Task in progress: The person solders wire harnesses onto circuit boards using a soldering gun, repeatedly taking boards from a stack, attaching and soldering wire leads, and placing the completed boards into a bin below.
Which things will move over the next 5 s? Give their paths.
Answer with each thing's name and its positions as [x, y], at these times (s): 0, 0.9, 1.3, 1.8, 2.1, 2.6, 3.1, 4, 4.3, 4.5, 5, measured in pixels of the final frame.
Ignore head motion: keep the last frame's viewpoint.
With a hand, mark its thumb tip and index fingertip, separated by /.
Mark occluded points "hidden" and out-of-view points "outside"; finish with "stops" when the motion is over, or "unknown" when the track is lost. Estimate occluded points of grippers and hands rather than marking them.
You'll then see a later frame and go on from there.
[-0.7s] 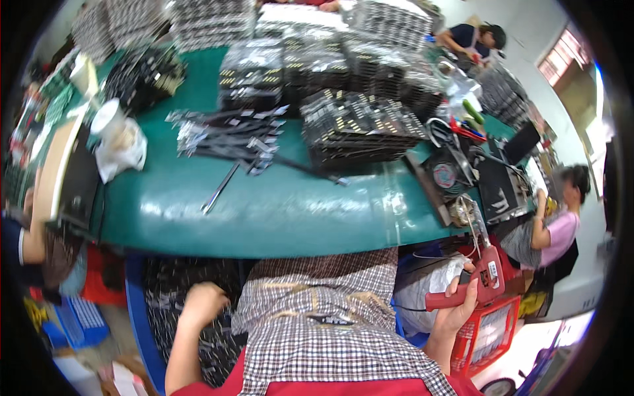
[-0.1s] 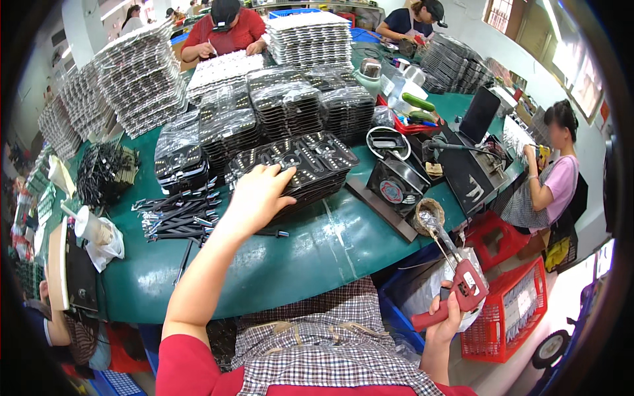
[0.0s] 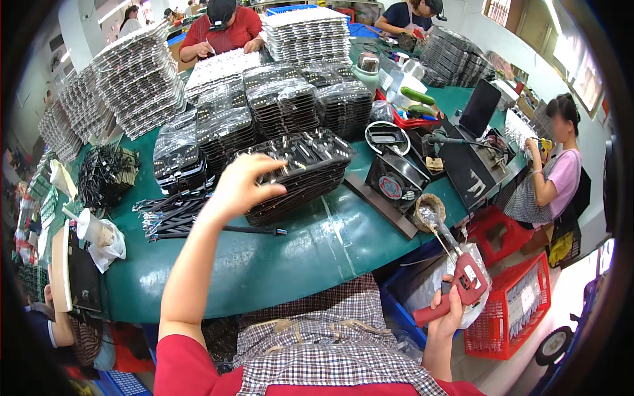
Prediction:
red soldering gun: [469, 275] [465, 276] [468, 277] [472, 276] [471, 283] [470, 278] [438, 287] [376, 317] [372, 314] [370, 315] [371, 307]
black circuit board panel: [295, 153] [296, 147] [264, 107] [300, 258] [303, 258] [334, 238] [333, 247] stops
black wire harness: [248, 230] [248, 230] [248, 230] [248, 230] [248, 230] [248, 230] [229, 231] [245, 308] stops
left hand: [278, 190]/[281, 163] [289, 169]/[293, 150] [225, 147]/[236, 125] [332, 301]/[334, 266] [294, 306]/[299, 273] [333, 269]/[335, 241] [266, 243]/[278, 230] [287, 296]/[295, 278] stops
right hand: [456, 287]/[459, 273] [453, 287]/[456, 273] [455, 287]/[458, 273] [461, 287]/[463, 273] [460, 295]/[460, 280] [459, 292]/[457, 275] [426, 302]/[427, 282] [357, 343]/[365, 311] [354, 341]/[359, 319] [353, 341]/[358, 318] [358, 332]/[364, 306]

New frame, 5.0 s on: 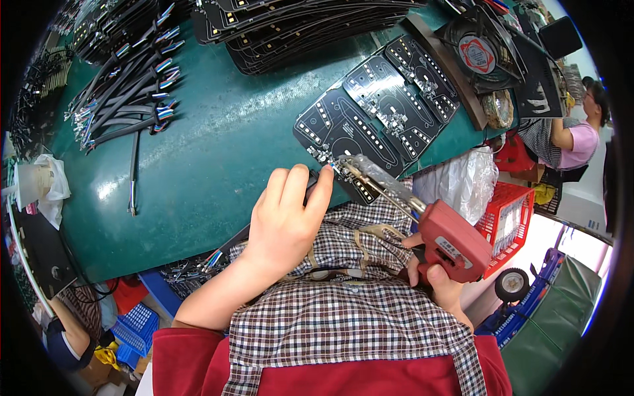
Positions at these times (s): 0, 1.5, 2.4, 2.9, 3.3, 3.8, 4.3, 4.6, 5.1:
red soldering gun: [443, 229] [430, 247] [425, 248] [428, 249] [426, 251] [427, 253] [433, 258] [424, 256] [423, 253]
black wire harness: [243, 235] [325, 191] [244, 247] [327, 189] [330, 187] [325, 190] [332, 186] [333, 183] [335, 181]
left hand: [310, 201]/[324, 169] [313, 213]/[331, 180] [313, 212]/[329, 183] [315, 212]/[334, 182] [318, 211]/[335, 181] [311, 212]/[336, 185] [321, 212]/[335, 184] [322, 212]/[336, 184] [317, 212]/[341, 181]
right hand: [430, 271]/[424, 220] [415, 282]/[409, 245] [402, 283]/[414, 230] [416, 282]/[408, 248] [399, 289]/[417, 233] [397, 292]/[417, 238] [403, 287]/[414, 244] [401, 289]/[415, 239] [395, 288]/[414, 239]

